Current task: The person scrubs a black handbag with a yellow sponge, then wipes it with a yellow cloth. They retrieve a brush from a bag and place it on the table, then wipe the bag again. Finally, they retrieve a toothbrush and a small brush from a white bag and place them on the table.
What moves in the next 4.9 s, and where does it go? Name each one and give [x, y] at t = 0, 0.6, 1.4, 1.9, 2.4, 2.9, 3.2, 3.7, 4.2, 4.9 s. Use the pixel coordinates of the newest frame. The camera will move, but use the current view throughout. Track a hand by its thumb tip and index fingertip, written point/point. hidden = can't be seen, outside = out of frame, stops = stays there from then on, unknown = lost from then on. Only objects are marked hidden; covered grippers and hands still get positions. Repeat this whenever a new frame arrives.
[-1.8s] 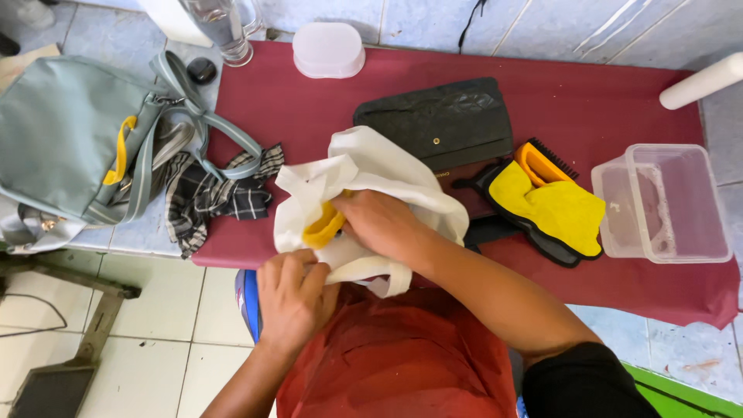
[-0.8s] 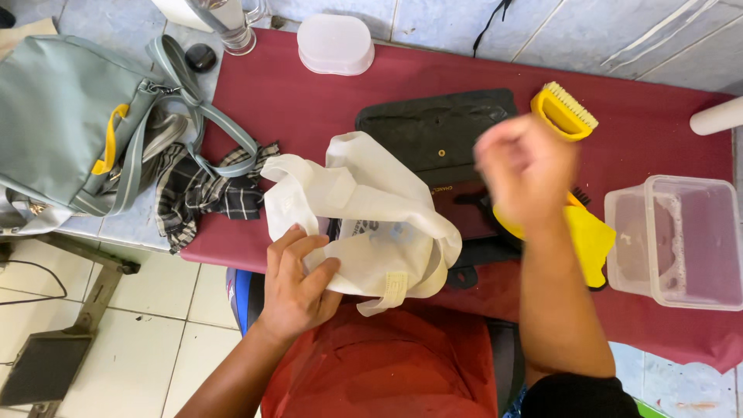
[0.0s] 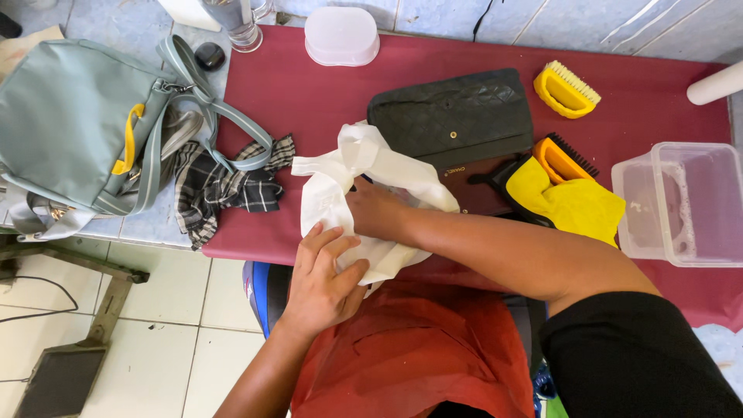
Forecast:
white tote bag: [371, 203] [353, 198] [357, 189] [371, 186] [361, 173] [327, 207] [325, 215] [345, 210] [344, 199] [396, 217]
bunch of toothbrushes and thin brushes: hidden hidden [665, 31] [476, 34] [422, 63] stops
wooden brush with blue bristles: hidden hidden [348, 175] hidden hidden hidden hidden [515, 44] [509, 59] [512, 69]
left hand: [372, 274]/[366, 273] [319, 262]/[318, 268] [282, 250]/[285, 250] [307, 244]/[302, 256] [302, 239]/[302, 238] [301, 264]/[301, 265] [291, 260]/[291, 265] [285, 252]/[277, 249] [313, 248]/[277, 233] [357, 311]/[237, 217]
right hand: [345, 210]/[353, 220] [351, 187]/[363, 190] [666, 21]/[670, 24] [466, 48]/[474, 45] [402, 55]/[398, 38] [324, 211]/[342, 223] [333, 212]/[330, 201] [497, 70]/[513, 47] [519, 77]/[509, 58] [420, 256]/[438, 193]

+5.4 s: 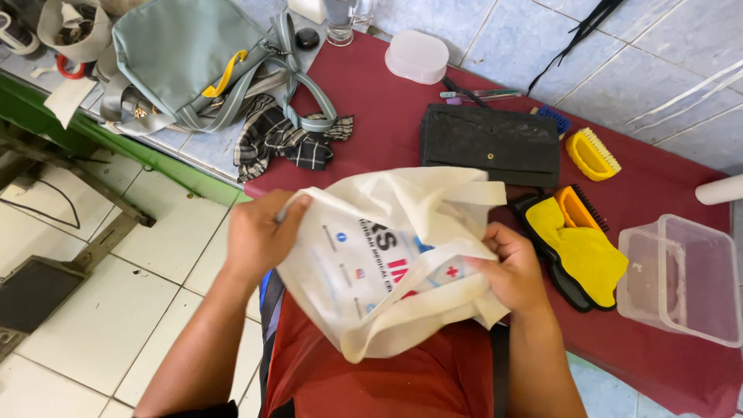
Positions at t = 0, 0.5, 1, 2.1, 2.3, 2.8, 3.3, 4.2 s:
white tote bag: [389, 258] [117, 252] hidden [265, 244] [265, 244] [265, 244] [265, 244] hidden
yellow cloth with gray backing: [576, 253] [576, 253] [576, 253] [482, 222] [451, 213] [462, 213] [471, 214] [480, 243]
black handbag with maroon lining: [490, 172] [490, 172] [490, 172] [481, 180] [488, 179] [485, 178] [486, 182] [490, 188]
left hand: [300, 203]/[300, 208] [184, 299]/[182, 295] [267, 265]/[259, 267] [419, 235]/[425, 215] [415, 234]/[420, 185] [424, 236]/[420, 180] [425, 236]/[421, 179] [417, 234]/[417, 178]
right hand: [464, 264]/[466, 241] [439, 316]/[434, 308] [496, 308]/[496, 303] [450, 248]/[454, 220] [419, 240]/[417, 217] [441, 236]/[437, 215] [455, 238]/[452, 213] [452, 275]/[452, 262]

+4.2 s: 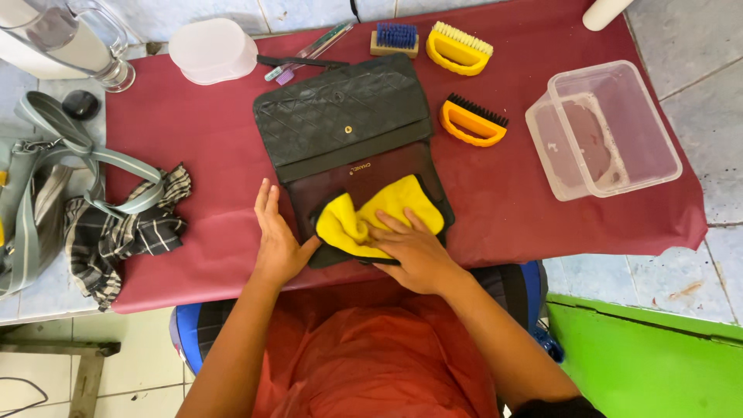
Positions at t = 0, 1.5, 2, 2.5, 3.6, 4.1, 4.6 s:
yellow cloth with gray backing: [381, 218] [353, 199] [399, 181] [334, 213] [349, 264] [514, 210] [348, 213]
left hand: [320, 241]/[277, 191] [297, 146]/[292, 149] [298, 147]/[291, 148] [300, 147]/[293, 149] [311, 154]/[295, 146] [342, 248]/[338, 250] [345, 268]/[340, 272]
right hand: [370, 268]/[367, 250] [346, 229]/[330, 204] [387, 204]/[375, 178] [328, 251]/[312, 224] [363, 293]/[347, 276] [562, 215]/[552, 205] [332, 261]/[320, 235]

